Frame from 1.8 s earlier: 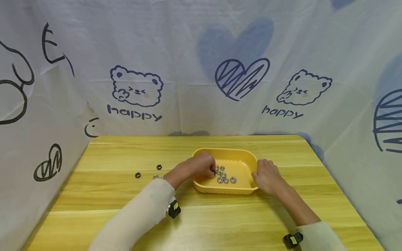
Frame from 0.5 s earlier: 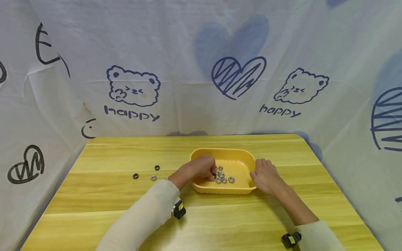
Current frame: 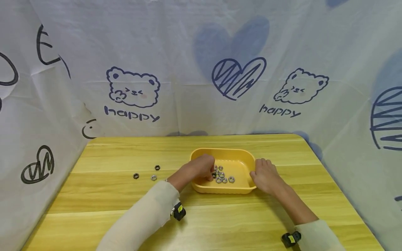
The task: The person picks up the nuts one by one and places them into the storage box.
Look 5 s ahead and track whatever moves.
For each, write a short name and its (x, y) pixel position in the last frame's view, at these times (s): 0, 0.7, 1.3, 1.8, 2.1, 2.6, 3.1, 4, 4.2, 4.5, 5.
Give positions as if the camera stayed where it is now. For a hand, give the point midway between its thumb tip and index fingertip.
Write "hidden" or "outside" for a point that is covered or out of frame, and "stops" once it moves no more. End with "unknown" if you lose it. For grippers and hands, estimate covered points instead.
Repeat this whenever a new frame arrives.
left hand: (209, 175) (211, 165) (205, 161) (198, 162) (192, 160) (182, 158) (173, 157) (154, 159) (150, 161) (144, 166) (141, 170)

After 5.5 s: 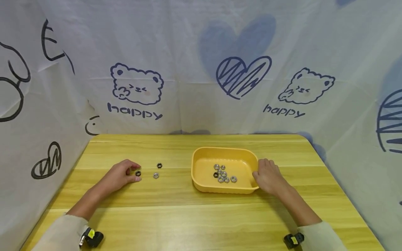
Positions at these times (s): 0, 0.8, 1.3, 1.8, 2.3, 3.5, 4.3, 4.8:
black hex nut: (138, 174) (139, 173) (139, 173) (138, 172) (139, 169) (151, 161) (162, 157) (169, 153)
left hand: (143, 169) (142, 171) (142, 171) (142, 171) (142, 167) (154, 160) (164, 156) (170, 152)

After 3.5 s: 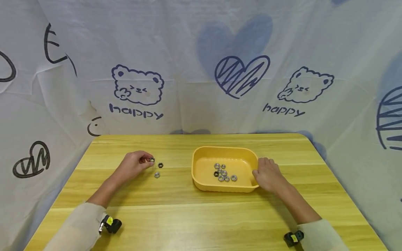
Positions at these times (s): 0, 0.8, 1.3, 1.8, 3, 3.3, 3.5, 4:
black hex nut: (152, 160) (163, 156) (169, 152) (179, 150) (202, 154) (207, 156) (209, 158) (214, 161)
left hand: (155, 159) (165, 156) (171, 152) (181, 149) (203, 155) (207, 156) (209, 158) (213, 160)

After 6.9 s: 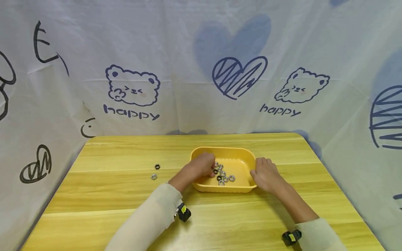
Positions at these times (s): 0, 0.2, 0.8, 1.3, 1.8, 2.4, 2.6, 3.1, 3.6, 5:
left hand: (210, 171) (209, 171) (206, 165) (206, 164) (199, 161) (188, 158) (183, 158) (173, 158) (168, 158) (160, 163)

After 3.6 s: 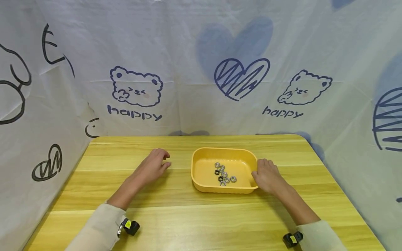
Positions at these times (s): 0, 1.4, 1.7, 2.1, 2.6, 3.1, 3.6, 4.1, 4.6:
black hex nut: hidden (160, 166) (159, 166) (160, 166) (163, 164) (168, 160) (173, 157) (180, 156) (188, 155)
left hand: (170, 158) (163, 163) (162, 164) (162, 165) (165, 162) (170, 159) (175, 157) (182, 155) (189, 154)

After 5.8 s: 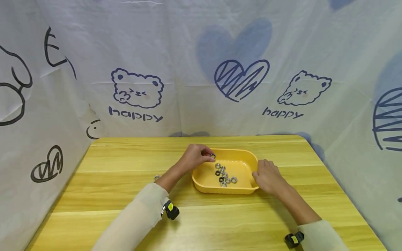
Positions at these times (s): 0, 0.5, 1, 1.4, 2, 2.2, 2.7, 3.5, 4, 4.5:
black hex nut: (213, 155) (225, 157) (230, 160) (230, 163) (232, 170) stops
left hand: (212, 156) (223, 156) (228, 160) (228, 163) (230, 169) (230, 168) (230, 168) (223, 161) (218, 160) (209, 161)

